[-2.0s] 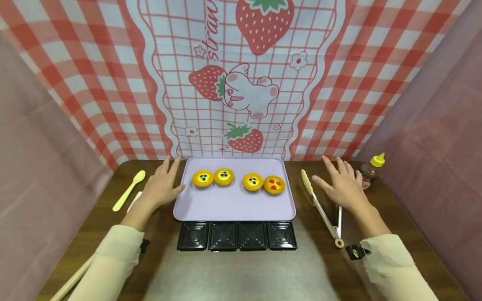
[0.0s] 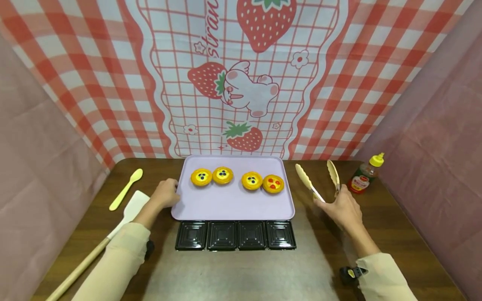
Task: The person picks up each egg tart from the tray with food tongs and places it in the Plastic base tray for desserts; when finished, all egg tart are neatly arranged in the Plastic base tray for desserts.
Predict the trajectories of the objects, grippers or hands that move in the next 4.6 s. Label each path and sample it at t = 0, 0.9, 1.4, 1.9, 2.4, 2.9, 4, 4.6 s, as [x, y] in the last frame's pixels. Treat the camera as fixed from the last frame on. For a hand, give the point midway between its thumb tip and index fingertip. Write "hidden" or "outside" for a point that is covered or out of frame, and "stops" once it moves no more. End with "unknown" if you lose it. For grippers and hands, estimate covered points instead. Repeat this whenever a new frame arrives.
food tongs with cream tips: [328, 197] [316, 184] [306, 190] [300, 189] [299, 190] [303, 188] [314, 229] [313, 236]
egg tart with red berries: [273, 184] [273, 184] [273, 184] [273, 184] [274, 184] [277, 180] [282, 222] [282, 231]
right hand: [325, 195] [317, 185] [305, 191] [301, 191] [300, 192] [305, 191] [319, 231] [317, 238]

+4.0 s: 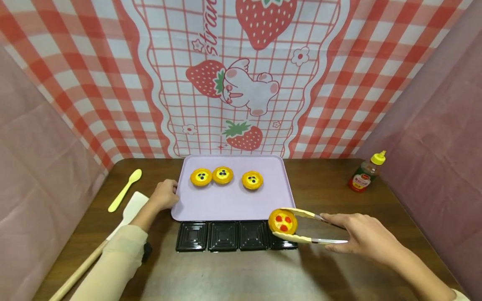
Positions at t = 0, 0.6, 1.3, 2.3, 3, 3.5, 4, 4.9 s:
food tongs with cream tips: [316, 229] [315, 236] [314, 236] [306, 202] [286, 186] [280, 185] [278, 186] [286, 190]
right hand: [321, 231] [319, 238] [318, 239] [308, 204] [287, 187] [282, 187] [280, 188] [285, 192]

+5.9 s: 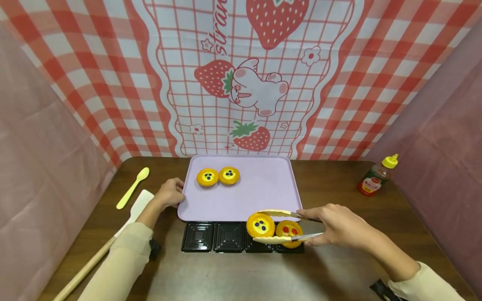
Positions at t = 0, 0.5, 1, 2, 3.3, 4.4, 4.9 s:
food tongs with cream tips: [297, 227] [294, 232] [294, 233] [299, 218] [256, 172] stops
egg tart with blueberries: [261, 226] [259, 232] [258, 238] stops
right hand: [299, 228] [297, 232] [295, 232] [299, 217] [258, 175] stops

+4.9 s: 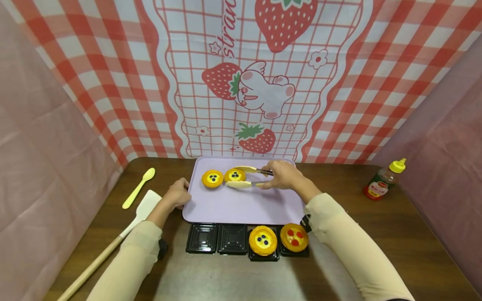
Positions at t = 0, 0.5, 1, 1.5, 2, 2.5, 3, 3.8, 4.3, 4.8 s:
food tongs with cream tips: [259, 177] [259, 176] [262, 175] [268, 196] [270, 217] [266, 225] [260, 226] [261, 225] [262, 224] [262, 218]
egg tart with blueberries: [235, 176] [236, 175] [234, 174] [234, 198] [235, 222] [233, 231] stops
right hand: [261, 179] [262, 177] [265, 178] [270, 199] [273, 219] [269, 226] [261, 226] [262, 227] [264, 226] [263, 218]

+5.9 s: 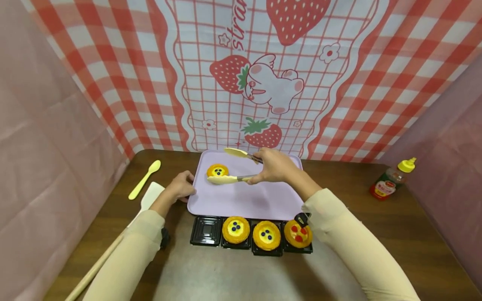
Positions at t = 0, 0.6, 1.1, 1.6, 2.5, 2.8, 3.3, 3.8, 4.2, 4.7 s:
food tongs with cream tips: [247, 167] [242, 171] [242, 172] [243, 173] [251, 177] [246, 188] [238, 207] [235, 217] stops
egg tart with blueberries: [218, 172] [218, 172] [218, 172] [218, 173] [223, 177] [215, 190] [205, 214] [203, 225] stops
right hand: [250, 170] [245, 175] [244, 175] [245, 177] [253, 179] [249, 190] [240, 209] [237, 219] stops

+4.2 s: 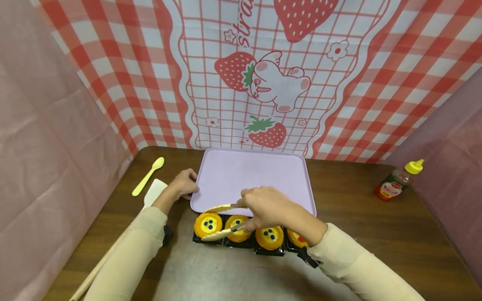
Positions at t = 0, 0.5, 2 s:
food tongs with cream tips: [237, 217] [238, 217] [349, 200]
right hand: [240, 220] [240, 220] [347, 201]

